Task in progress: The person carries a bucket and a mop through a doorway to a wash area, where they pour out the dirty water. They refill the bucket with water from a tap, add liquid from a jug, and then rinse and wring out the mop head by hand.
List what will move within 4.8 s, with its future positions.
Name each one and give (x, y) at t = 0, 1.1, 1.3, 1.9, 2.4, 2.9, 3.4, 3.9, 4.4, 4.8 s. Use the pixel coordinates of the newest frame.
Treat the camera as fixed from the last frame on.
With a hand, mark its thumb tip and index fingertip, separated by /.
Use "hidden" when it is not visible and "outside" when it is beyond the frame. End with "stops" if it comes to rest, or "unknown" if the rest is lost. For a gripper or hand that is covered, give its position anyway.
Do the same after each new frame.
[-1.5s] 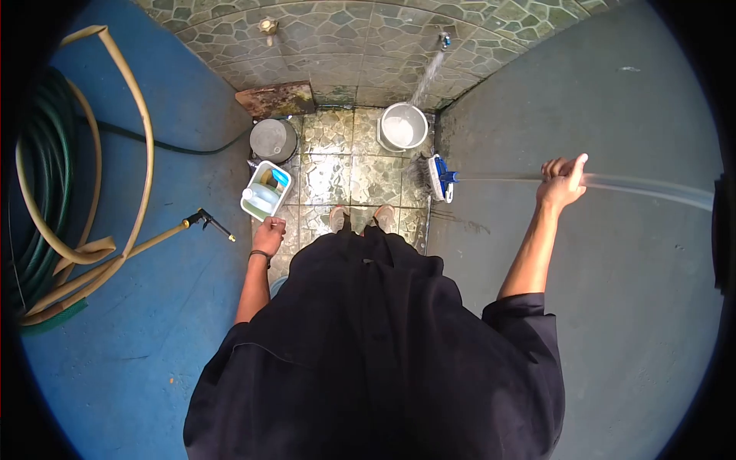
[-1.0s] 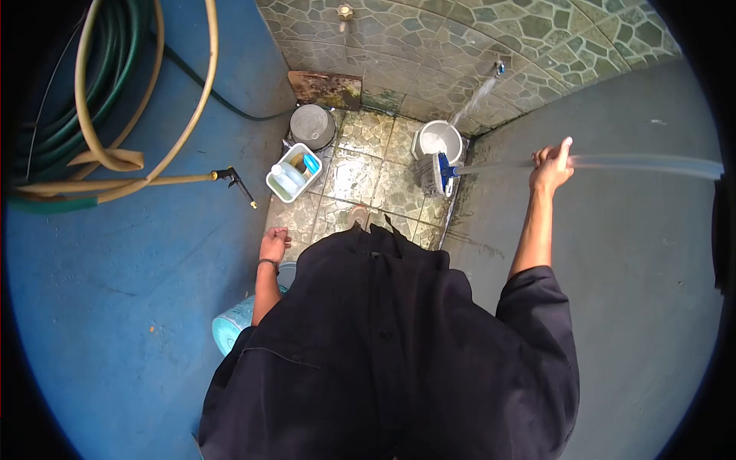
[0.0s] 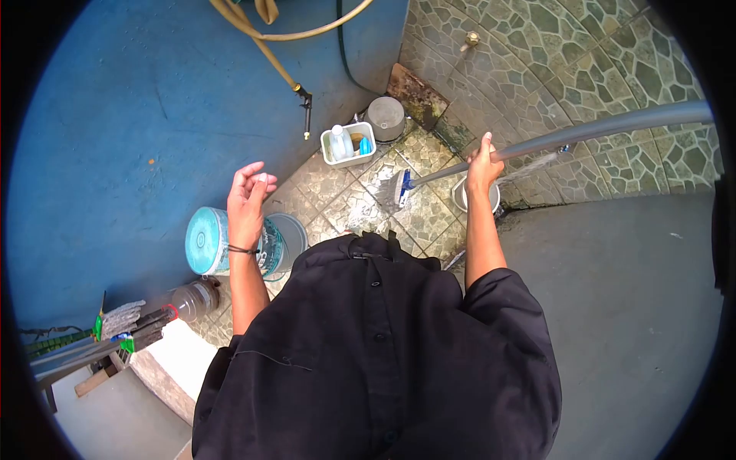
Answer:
string mop with blue clamp and grey handle: (408, 184) (434, 199) (433, 195) (432, 177) (431, 173) (426, 187) stops
jug of green floor cleaner: (340, 143) (340, 143) (340, 143) (340, 143) (340, 143) (340, 143) (346, 143) (349, 141) (369, 131) (397, 136)
white jug cap: (337, 130) (337, 130) (337, 130) (337, 130) (337, 130) (337, 130) (336, 130) (342, 130) (370, 115) (398, 128)
left hand: (263, 177)/(263, 166) (282, 189)/(277, 183) (294, 166)/(288, 161) (331, 100)/(328, 97) (331, 117)/(326, 115) (344, 149)/(326, 149) (337, 137)/(335, 139) (343, 139)/(340, 144) (362, 127)/(357, 127) (396, 126)/(394, 123)
right hand: (489, 134)/(480, 154) (505, 127)/(505, 146) (515, 123)/(511, 138) (524, 92)/(521, 100) (514, 99)/(534, 118) (427, 231)/(440, 245) (502, 191)/(495, 187) (499, 186)/(494, 187) (421, 148)/(425, 148) (401, 117)/(411, 118)

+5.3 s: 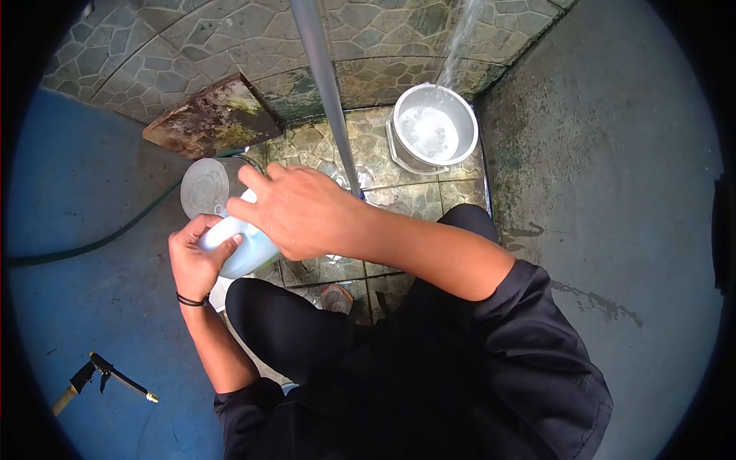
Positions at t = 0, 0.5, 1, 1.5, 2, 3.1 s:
jug of green floor cleaner: (244, 242) (289, 230) (283, 221) (291, 210) (292, 209) (297, 208)
white jug cap: (250, 198) (308, 205) (348, 211) (360, 204) (369, 203) (384, 201)
left hand: (237, 236)/(227, 229) (284, 234)/(274, 228) (271, 227)/(264, 222) (275, 220)/(269, 214) (278, 217)/(272, 206) (295, 252)/(276, 241)
right hand: (260, 230)/(263, 207) (307, 215)/(298, 205) (356, 229)/(351, 199) (366, 221)/(361, 195) (373, 220)/(369, 201) (380, 214)/(386, 202)

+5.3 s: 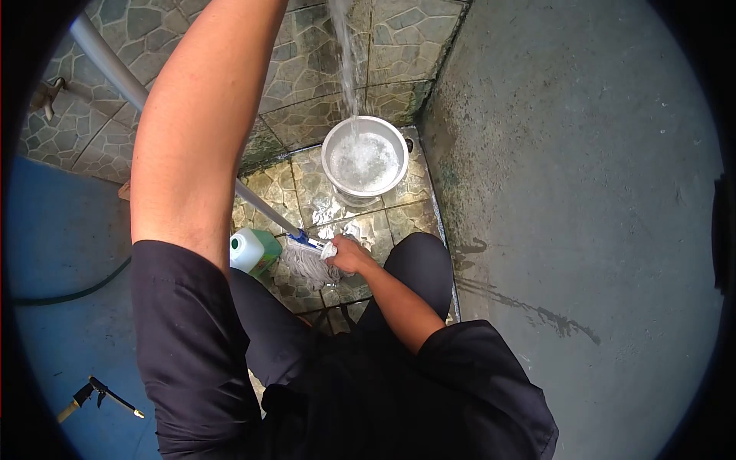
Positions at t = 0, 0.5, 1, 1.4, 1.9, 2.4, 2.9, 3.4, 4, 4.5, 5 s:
jug of green floor cleaner: (253, 250) (253, 250) (253, 250) (253, 250) (253, 250) (243, 255) (240, 256) (227, 260) (211, 275) (221, 267) (224, 265)
white jug cap: hidden hidden (339, 255) (347, 291) (329, 279) (288, 268) (271, 241) (254, 242) (242, 247) (253, 236) (330, 166)

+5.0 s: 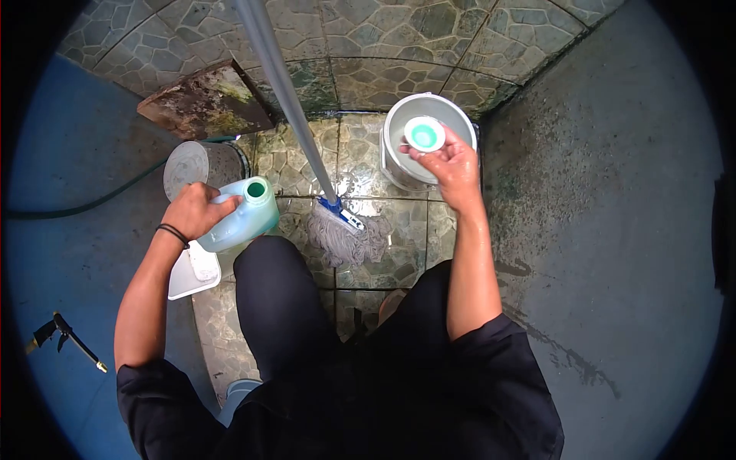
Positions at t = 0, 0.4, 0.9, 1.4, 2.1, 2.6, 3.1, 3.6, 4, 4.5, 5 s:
jug of green floor cleaner: (239, 215) (250, 224) (248, 221) (244, 218) (225, 217) (225, 218) (231, 222) (234, 230) (235, 227) (229, 209) (234, 207)
white jug cap: (424, 135) (458, 115) (492, 43) (442, 146) (307, 215) (301, 212) (298, 215) (300, 211) (302, 205) (360, 173) (459, 115)
left hand: (237, 202)/(217, 208) (257, 221)/(237, 227) (234, 240)/(231, 227) (238, 233)/(235, 226) (230, 210)/(217, 220) (246, 203)/(220, 205) (249, 204)/(217, 195) (250, 205)/(213, 196) (245, 197)/(207, 191) (224, 179)/(206, 202) (230, 197)/(224, 213)
right hand: (414, 151)/(416, 126) (472, 120)/(468, 103) (515, 52)/(495, 24) (448, 150)/(448, 139) (309, 226)/(314, 203) (297, 224)/(304, 201) (291, 231)/(299, 208) (293, 228)/(301, 203) (294, 221)/(301, 196) (348, 194)/(355, 162) (475, 124)/(467, 101)

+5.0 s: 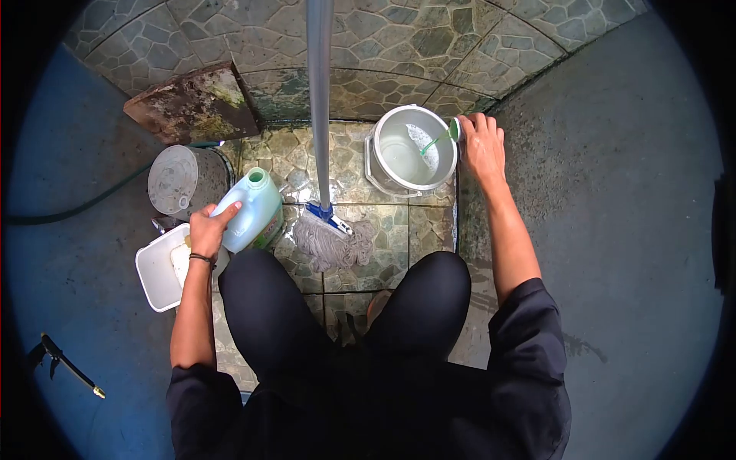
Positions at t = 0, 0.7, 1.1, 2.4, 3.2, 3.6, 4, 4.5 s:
jug of green floor cleaner: (250, 212) (128, 243) (141, 270) (158, 269) (155, 277) (158, 276) (157, 275) (166, 276)
white jug cap: (454, 130) (435, 146) (412, 155) (444, 126) (119, 266) (126, 267) (122, 269) hidden
left hand: (235, 202)/(227, 219) (74, 245)/(86, 251) (92, 268)/(104, 276) (126, 281)/(144, 290) (134, 285)/(145, 290) stops
right hand: (467, 138)/(462, 118) (437, 157)/(441, 138) (415, 161)/(416, 155) (443, 138)/(450, 128) (128, 266)/(119, 254) (132, 268)/(132, 257) (131, 266)/(122, 260) (124, 268)/(134, 254)

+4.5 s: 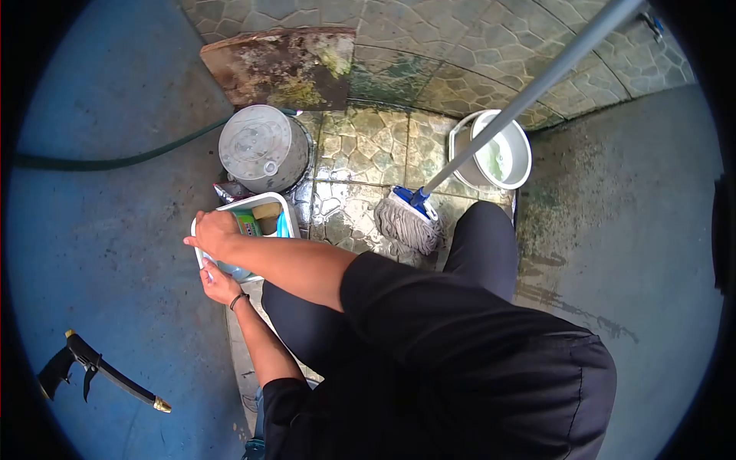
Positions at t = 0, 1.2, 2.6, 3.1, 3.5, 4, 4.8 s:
string mop with blue clamp and grey handle: (417, 199) (417, 199) (411, 200) (424, 234) (413, 243) (350, 231) (336, 289)
left hand: (204, 260)/(215, 268) (263, 375)/(240, 376) (565, 88)/(550, 100) unknown
right hand: (194, 239)/(208, 221) (475, 168)/(469, 153) (498, 175)/(488, 180) (503, 177)/(493, 174) (528, 174)/(515, 183) (470, 215)/(413, 216) (432, 211)/(390, 219)

